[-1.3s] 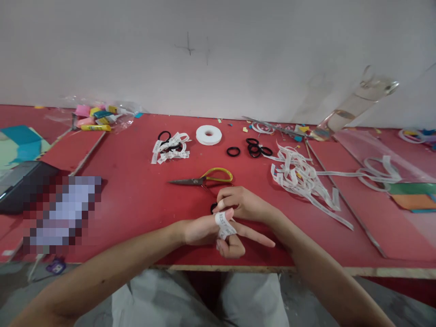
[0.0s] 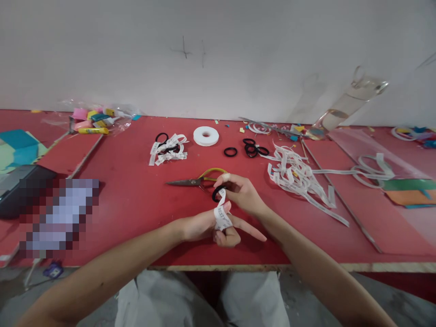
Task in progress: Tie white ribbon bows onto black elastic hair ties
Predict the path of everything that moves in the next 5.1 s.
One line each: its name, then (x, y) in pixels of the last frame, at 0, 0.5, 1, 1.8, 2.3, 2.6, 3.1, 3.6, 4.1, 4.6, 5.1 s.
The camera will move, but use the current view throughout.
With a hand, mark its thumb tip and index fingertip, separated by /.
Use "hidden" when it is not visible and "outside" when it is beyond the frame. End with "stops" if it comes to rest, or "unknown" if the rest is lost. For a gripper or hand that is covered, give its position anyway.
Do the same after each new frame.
white printed ribbon strip: (221, 215) (218, 213) (210, 203) (214, 203) (214, 200) (216, 206) (213, 201) (216, 209) (217, 215) (209, 204) (207, 202)
black elastic hair tie: (219, 193) (220, 190) (219, 190) (223, 191) (216, 184) (208, 195) (217, 189) (209, 202) (212, 206) (218, 206) (224, 207)
left hand: (231, 197)/(266, 242) (229, 194)/(262, 237) (222, 184)/(251, 225) (223, 185)/(255, 221) (220, 180)/(254, 214) (225, 189)/(258, 229) (219, 182)/(256, 218) (232, 201)/(260, 233) (238, 220)/(260, 241) (218, 182)/(257, 228) (212, 177)/(256, 230)
right hand: (218, 191)/(215, 186) (217, 187)/(214, 186) (226, 174)/(215, 175) (222, 180)/(220, 176) (228, 179)/(223, 179) (229, 177)/(229, 174) (228, 171)/(228, 170) (225, 168)/(224, 166) (211, 184)/(209, 181) (210, 184)/(205, 184) (212, 202)/(204, 203)

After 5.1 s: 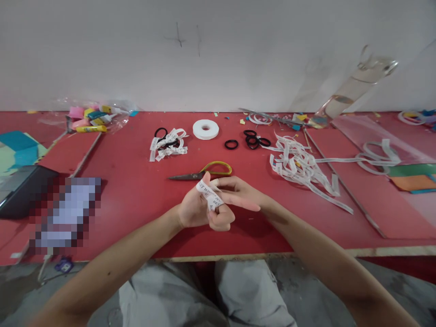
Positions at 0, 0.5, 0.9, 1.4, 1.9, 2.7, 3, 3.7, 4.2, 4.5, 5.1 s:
white printed ribbon strip: (209, 194) (219, 206) (219, 209) (222, 211) (217, 206) (220, 207) (223, 208) (221, 201) (207, 179) stops
black elastic hair tie: (227, 199) (233, 199) (232, 203) (225, 186) (220, 175) (213, 178) stops
left hand: (213, 170)/(259, 220) (229, 186)/(266, 245) (231, 191)/(261, 242) (239, 197)/(264, 241) (229, 184)/(263, 230) (234, 191)/(268, 237) (239, 193)/(268, 239) (232, 184)/(264, 218) (208, 158)/(232, 176) (207, 158)/(227, 169) (195, 154)/(235, 159)
right hand: (214, 195)/(207, 196) (218, 194)/(221, 197) (212, 195)/(217, 202) (214, 193)/(217, 197) (219, 171)/(213, 169) (215, 185)/(218, 191) (212, 186)/(218, 189) (227, 167)/(224, 171) (230, 178)/(224, 169) (215, 183)/(207, 179) (242, 178)/(234, 183)

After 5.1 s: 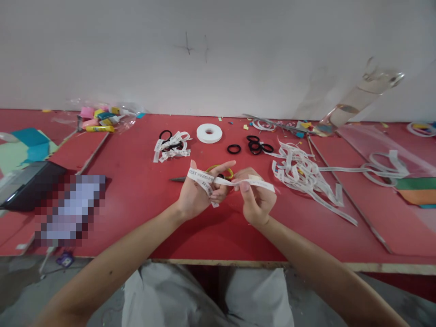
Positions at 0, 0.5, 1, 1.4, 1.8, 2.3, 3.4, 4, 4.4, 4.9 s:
white printed ribbon strip: (210, 181) (207, 181) (204, 181) (205, 182) (203, 181) (205, 183) (199, 171) (199, 171) (195, 170) (193, 166)
left hand: (197, 157)/(237, 163) (196, 155)/(234, 167) (193, 151)/(227, 160) (198, 154)/(231, 161) (205, 158)/(231, 162) (208, 162)/(235, 170) (196, 152)/(219, 143) (195, 151)/(229, 155) (181, 148)/(222, 148) (188, 146)/(211, 144)
right hand: (242, 183)/(234, 188) (230, 200)/(223, 199) (211, 207)/(204, 206) (211, 207)/(201, 205) (209, 205)/(197, 202) (216, 205)/(202, 201) (245, 160)/(244, 169) (242, 160)/(242, 171) (237, 162)/(238, 174) (223, 184)/(221, 185)

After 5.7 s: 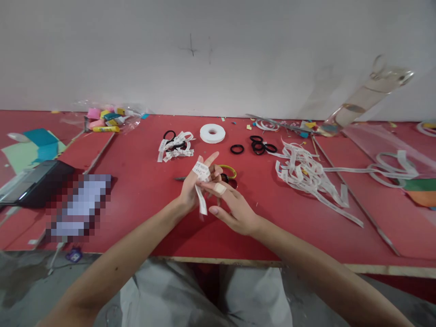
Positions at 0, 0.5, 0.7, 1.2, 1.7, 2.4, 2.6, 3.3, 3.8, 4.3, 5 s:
white printed ribbon strip: (201, 175) (207, 179) (209, 179) (210, 181) (222, 217) (221, 199) (221, 197) (217, 181) (212, 182) stops
left hand: (206, 155)/(222, 150) (215, 165)/(225, 153) (217, 168)/(229, 159) (222, 168)/(236, 169) (244, 216)/(266, 248) (233, 185)/(265, 222) (230, 180)/(267, 218) (218, 166)/(239, 197) (214, 160)/(218, 187) (217, 163)/(220, 190) (213, 165)/(237, 199)
right hand: (209, 208)/(200, 183) (207, 217)/(199, 190) (219, 207)/(207, 189) (243, 183)/(232, 175) (221, 209)/(219, 210) (223, 187)/(225, 185) (227, 178)/(228, 181) (233, 175)/(234, 175) (222, 191)/(215, 191) (217, 193)/(215, 188) (226, 175)/(219, 177)

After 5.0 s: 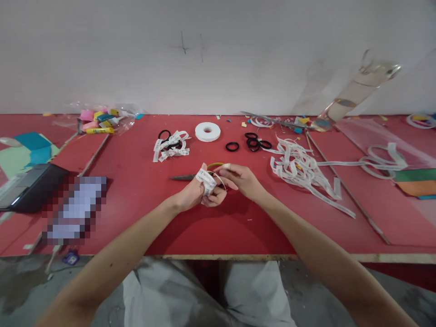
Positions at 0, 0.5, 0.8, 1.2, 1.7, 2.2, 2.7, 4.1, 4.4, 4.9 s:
white printed ribbon strip: (206, 181) (204, 178) (200, 172) (206, 178) (217, 191) (226, 174) (218, 242) hidden hidden hidden
black elastic hair tie: hidden (229, 173) (227, 165) (231, 153) (175, 188) stops
roll of white ribbon: (208, 132) (208, 132) (208, 132) (208, 132) (208, 132) (208, 132) (208, 132) (220, 162) (220, 161) (224, 154)
left hand: (208, 163)/(233, 195) (203, 159)/(238, 188) (199, 154)/(230, 177) (211, 165)/(228, 192) (233, 192)/(231, 199) (221, 181)/(220, 185) (204, 147)/(206, 151) (209, 160)/(212, 151) (218, 169)/(207, 141) (216, 170)/(213, 166)
right hand: (221, 173)/(215, 175) (221, 176)/(216, 170) (235, 162)/(231, 155) (230, 164)/(226, 160) (216, 189)/(203, 185) (225, 173)/(216, 169) (223, 234)/(201, 238) (227, 165)/(226, 158) (226, 163)/(225, 158) (230, 162)/(228, 153)

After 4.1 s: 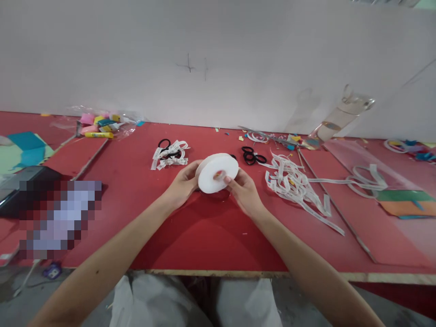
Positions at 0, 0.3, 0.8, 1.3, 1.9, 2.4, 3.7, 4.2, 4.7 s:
roll of white ribbon: (218, 174) (218, 173) (222, 167) (238, 173) (252, 170) (251, 172) (233, 173) stops
left hand: (208, 172)/(211, 163) (216, 181)/(206, 153) (213, 181)/(211, 177) (183, 155)/(186, 157) (158, 142)/(156, 147) (194, 170)/(187, 177) (169, 143)/(171, 160) (202, 179)/(206, 178) (201, 174)/(197, 179)
right hand: (224, 177)/(224, 170) (224, 175)/(223, 170) (228, 174)/(226, 166) (245, 161)/(241, 163) (264, 153)/(258, 154) (254, 168)/(256, 158) (232, 180)/(224, 173) (231, 180)/(223, 174) (232, 177)/(226, 172)

